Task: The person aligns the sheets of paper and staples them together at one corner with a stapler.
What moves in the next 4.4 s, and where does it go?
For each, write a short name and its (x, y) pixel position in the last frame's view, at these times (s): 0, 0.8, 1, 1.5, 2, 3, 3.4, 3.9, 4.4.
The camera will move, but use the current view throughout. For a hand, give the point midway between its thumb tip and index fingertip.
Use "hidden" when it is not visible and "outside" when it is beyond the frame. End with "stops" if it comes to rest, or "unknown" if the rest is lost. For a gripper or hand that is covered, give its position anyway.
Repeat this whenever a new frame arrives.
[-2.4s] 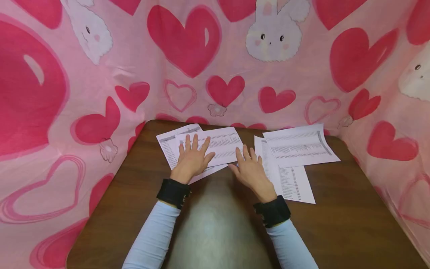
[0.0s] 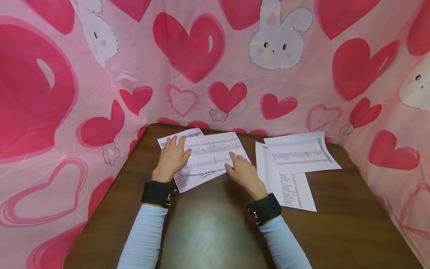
left hand: (184, 144) (174, 147) (169, 148) (161, 150) (161, 155) (162, 152) (169, 158) (168, 154) (163, 149)
right hand: (225, 159) (224, 167) (224, 167) (224, 169) (222, 169) (217, 172) (217, 171) (218, 170) (220, 167)

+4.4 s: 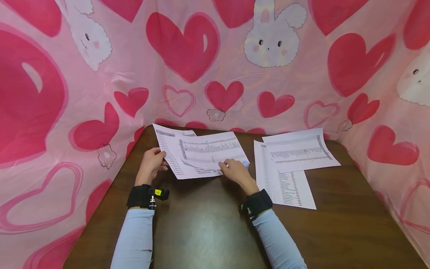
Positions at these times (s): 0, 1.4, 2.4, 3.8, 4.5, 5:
printed sheet of paper: (180, 154) (166, 146) (153, 144) (198, 153) (215, 158) (223, 165)
left hand: (160, 151) (137, 144) (115, 142) (166, 152) (182, 156) (188, 163)
right hand: (218, 167) (197, 169) (185, 163) (223, 143) (240, 150) (249, 157)

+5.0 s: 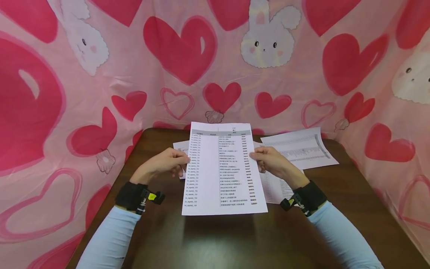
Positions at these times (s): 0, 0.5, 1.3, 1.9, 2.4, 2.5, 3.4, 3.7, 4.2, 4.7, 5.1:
printed sheet of paper: (222, 166) (227, 175) (228, 194) (227, 205) (227, 212) (227, 213) (228, 219) stops
left hand: (187, 165) (191, 174) (192, 191) (188, 204) (188, 211) (188, 213) (190, 220) (192, 219) (193, 220) (191, 217) (191, 207)
right hand: (248, 158) (252, 166) (252, 185) (250, 197) (250, 204) (251, 205) (252, 212) (253, 211) (254, 213) (256, 211) (253, 198)

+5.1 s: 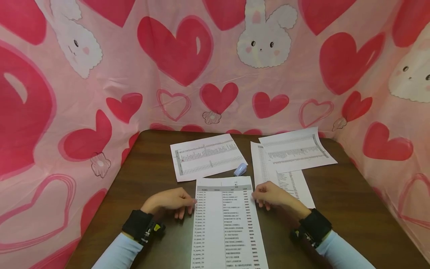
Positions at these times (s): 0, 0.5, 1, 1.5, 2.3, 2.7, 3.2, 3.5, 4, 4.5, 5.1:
left hand: (189, 211) (187, 193) (179, 177) (171, 166) (163, 157) (158, 153) (158, 152) (155, 153) (153, 156) (157, 156) (161, 157)
right hand: (252, 200) (249, 187) (244, 176) (240, 168) (232, 156) (229, 150) (228, 149) (230, 151) (233, 156) stops

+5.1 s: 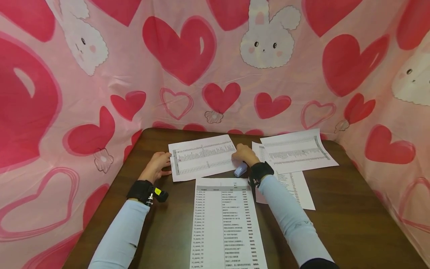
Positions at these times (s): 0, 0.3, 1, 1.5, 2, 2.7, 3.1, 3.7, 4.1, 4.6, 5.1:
printed sheet of paper: (204, 157) (203, 156) (205, 159) (204, 156) (203, 153) (199, 145) (199, 141) (201, 141) (202, 139) (205, 147) (210, 157)
left hand: (163, 154) (162, 156) (167, 159) (168, 159) (169, 165) (162, 162) (160, 156) (159, 152) (159, 150) (161, 153) (165, 157)
right hand: (233, 156) (233, 157) (233, 156) (233, 158) (232, 154) (231, 144) (232, 143) (236, 142) (237, 139) (240, 136) (239, 136)

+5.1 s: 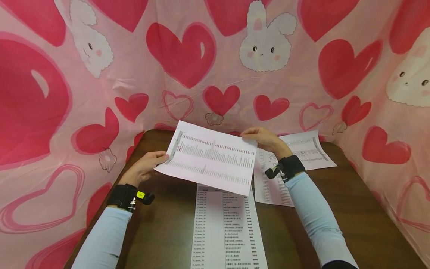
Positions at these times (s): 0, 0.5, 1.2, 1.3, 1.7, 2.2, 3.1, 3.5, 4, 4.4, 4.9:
printed sheet of paper: (210, 156) (214, 166) (213, 146) (214, 143) (213, 147) (208, 152) (218, 168) (222, 176) (225, 189) (229, 199) (231, 212)
left hand: (167, 156) (171, 159) (168, 148) (168, 144) (173, 145) (172, 147) (183, 154) (188, 157) (192, 164) (195, 173) (197, 187)
right hand: (239, 137) (233, 150) (239, 138) (239, 137) (239, 141) (239, 151) (243, 156) (248, 165) (253, 179) (258, 190) (261, 204)

